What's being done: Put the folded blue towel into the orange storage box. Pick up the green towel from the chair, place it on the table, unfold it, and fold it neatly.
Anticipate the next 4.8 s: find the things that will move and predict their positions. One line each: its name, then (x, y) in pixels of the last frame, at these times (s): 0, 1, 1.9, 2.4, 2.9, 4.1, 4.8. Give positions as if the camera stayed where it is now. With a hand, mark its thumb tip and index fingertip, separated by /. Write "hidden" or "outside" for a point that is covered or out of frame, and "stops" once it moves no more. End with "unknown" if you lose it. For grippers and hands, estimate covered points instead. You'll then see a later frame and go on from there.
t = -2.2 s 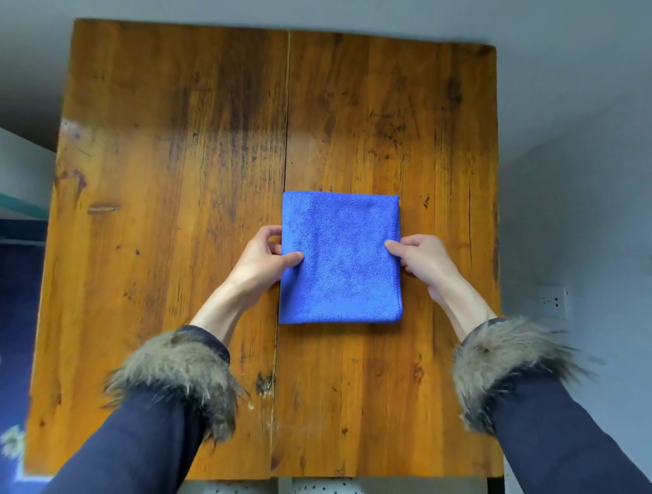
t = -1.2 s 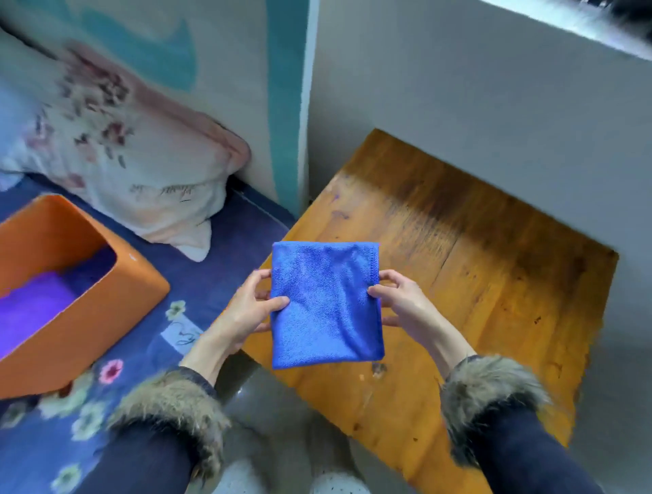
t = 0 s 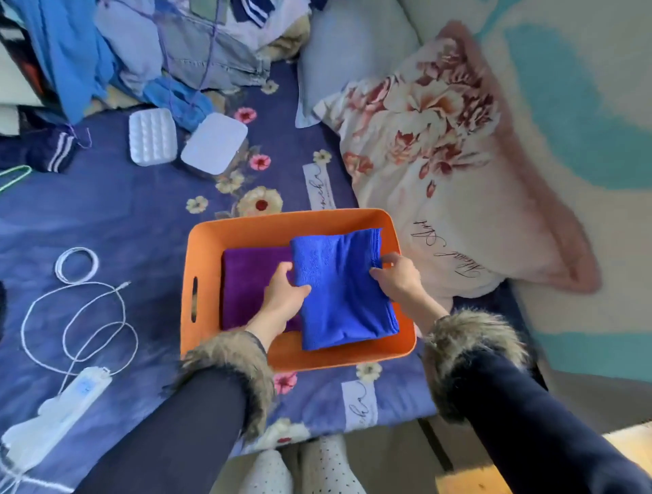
left hand: (308, 288)/(300, 269) (316, 284)/(306, 271) (327, 310)/(322, 257) (317, 265)/(304, 229) (382, 315)/(382, 270) unknown
right hand: (374, 270)/(375, 263) (360, 274)/(365, 267) (355, 296)/(343, 256) (343, 260)/(356, 225) (457, 341)/(503, 301) unknown

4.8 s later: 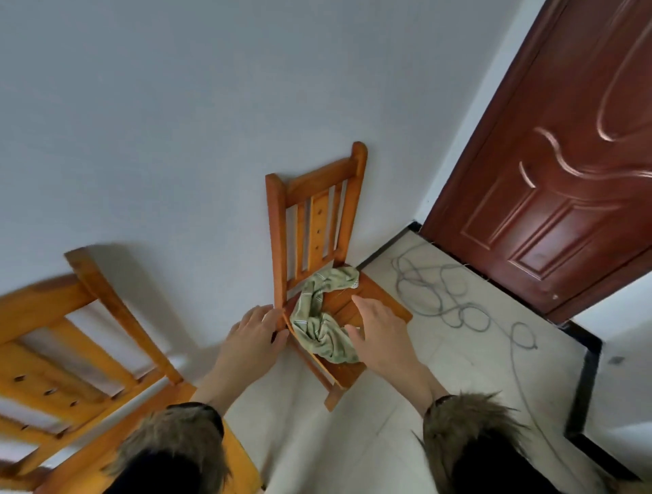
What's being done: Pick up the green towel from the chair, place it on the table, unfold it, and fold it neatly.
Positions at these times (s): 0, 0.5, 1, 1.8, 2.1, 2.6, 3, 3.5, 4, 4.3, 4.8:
green striped towel: (316, 318) (316, 318) (316, 318) (328, 300) (329, 289) (338, 242) (317, 246) outside hidden hidden hidden
left hand: (286, 325)/(284, 303) (329, 292)/(324, 286) (308, 310)/(295, 309) (318, 276)/(321, 277) (316, 260)/(317, 263) (311, 221)/(315, 222) (261, 219)/(260, 219) unknown
right hand: (347, 319)/(354, 290) (362, 275)/(362, 260) (347, 285)/(343, 276) (326, 281)/(325, 282) (337, 262)/(340, 261) (342, 208)/(344, 212) (320, 195)/(326, 197) (88, 474)/(86, 473) unknown

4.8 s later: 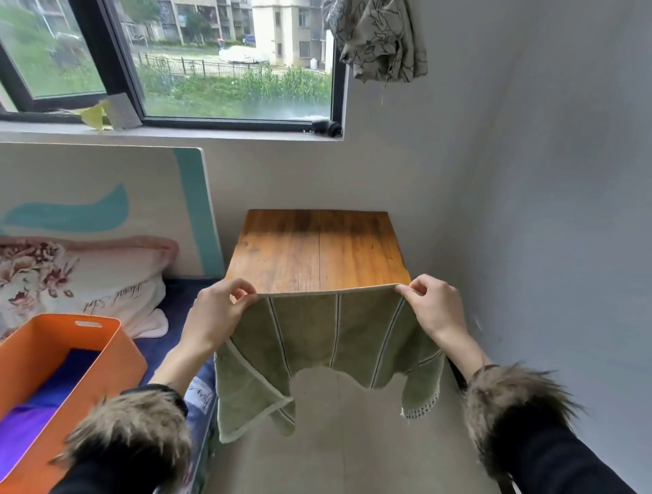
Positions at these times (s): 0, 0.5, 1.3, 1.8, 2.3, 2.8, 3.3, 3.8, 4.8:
green striped towel: (326, 341) (309, 271) (322, 252) (318, 263) (310, 255) (300, 261) (299, 260) (303, 260) (315, 258)
left hand: (260, 295)/(258, 298) (272, 240)/(271, 241) (295, 217)/(297, 217) (284, 267)/(277, 268) (249, 247)/(251, 247) (264, 265)/(261, 256) (268, 262)/(267, 253) (320, 264)/(315, 253) (364, 270)/(358, 270)
right hand: (397, 282)/(410, 298) (367, 233)/(368, 241) (357, 218)/(357, 219) (307, 260)/(312, 251) (300, 267)/(311, 256) (299, 267)/(311, 256) (303, 266)/(313, 255) (353, 258)/(357, 255) (384, 252)/(385, 254)

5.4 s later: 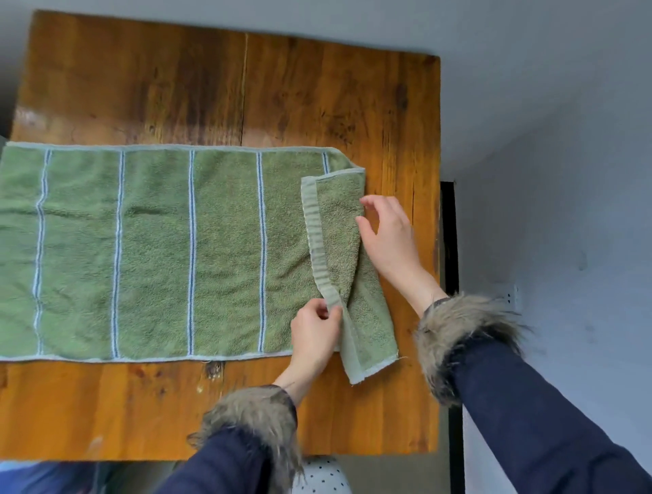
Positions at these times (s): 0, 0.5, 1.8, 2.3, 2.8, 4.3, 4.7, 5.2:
green striped towel: (199, 255) (177, 256) (108, 260) (162, 276) (248, 331) (266, 321) (266, 321) (228, 317)
left hand: (337, 302)/(338, 308) (301, 317)/(306, 312) (39, 301)/outside (88, 262)/(74, 232) (162, 265)/(160, 254) (149, 218)/(147, 220) (164, 221)/(161, 223) (87, 195)/(83, 199)
right hand: (361, 214)/(360, 200) (317, 191)/(317, 181) (106, 208)/(113, 166) (206, 249)/(237, 210) (313, 316)/(351, 305) (330, 187)/(332, 187) (325, 183)/(330, 196) (342, 179)/(341, 185)

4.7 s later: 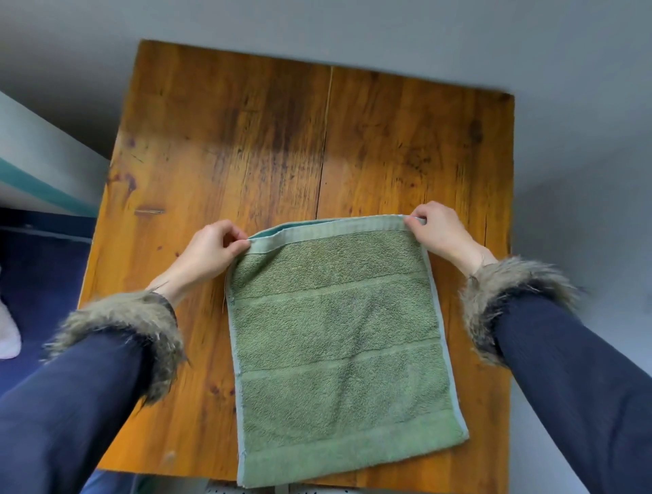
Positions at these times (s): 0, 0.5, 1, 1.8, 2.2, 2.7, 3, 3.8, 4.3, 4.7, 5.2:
green striped towel: (342, 346) (330, 342) (233, 220) (212, 268) outside (270, 285) (275, 311) (292, 264) stops
left hand: (249, 240)/(246, 243) (207, 219)/(205, 223) outside outside unknown
right hand: (406, 213)/(407, 225) (444, 216)/(443, 222) (640, 116)/(648, 105) outside outside (408, 339)/(399, 335) (403, 339)/(396, 342) (400, 210)/(394, 211) (313, 253)/(322, 222) (344, 282)/(358, 250) (353, 236)/(372, 207)

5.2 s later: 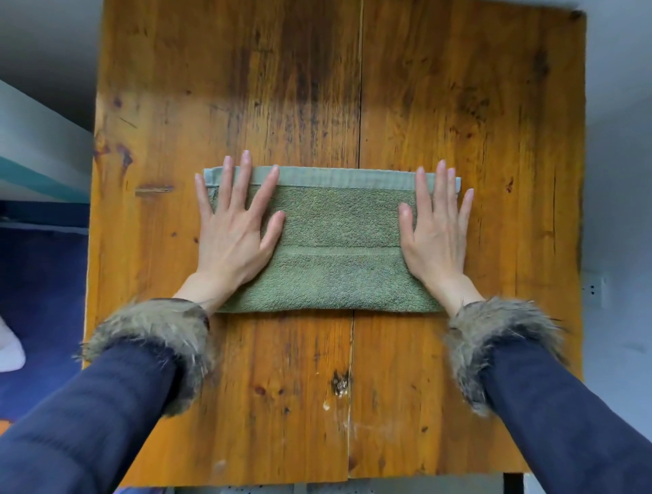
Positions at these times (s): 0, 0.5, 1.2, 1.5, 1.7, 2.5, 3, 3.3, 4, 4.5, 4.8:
green striped towel: (333, 240) (333, 240) (335, 243) (334, 245) (340, 248) (400, 238) (406, 242) (397, 240) stops
left hand: (280, 211)/(272, 167) (220, 226)/(194, 224) (222, 237)/(217, 227) (217, 243)/(220, 218) (225, 236)/(225, 209) (444, 238)/(445, 208) (417, 225)/(432, 199) (406, 259)/(393, 215) (399, 235)/(394, 193) (364, 226)/(328, 182) (367, 244)/(346, 210)
right hand: (406, 203)/(425, 166) (296, 247)/(308, 203) (296, 248)/(309, 205) (295, 248)/(307, 204) (300, 253)/(310, 202) (480, 267)/(454, 267) (463, 254)/(453, 262) (451, 257)/(445, 263) (427, 227)/(432, 187) (464, 239)/(472, 225) (437, 234)/(438, 245)

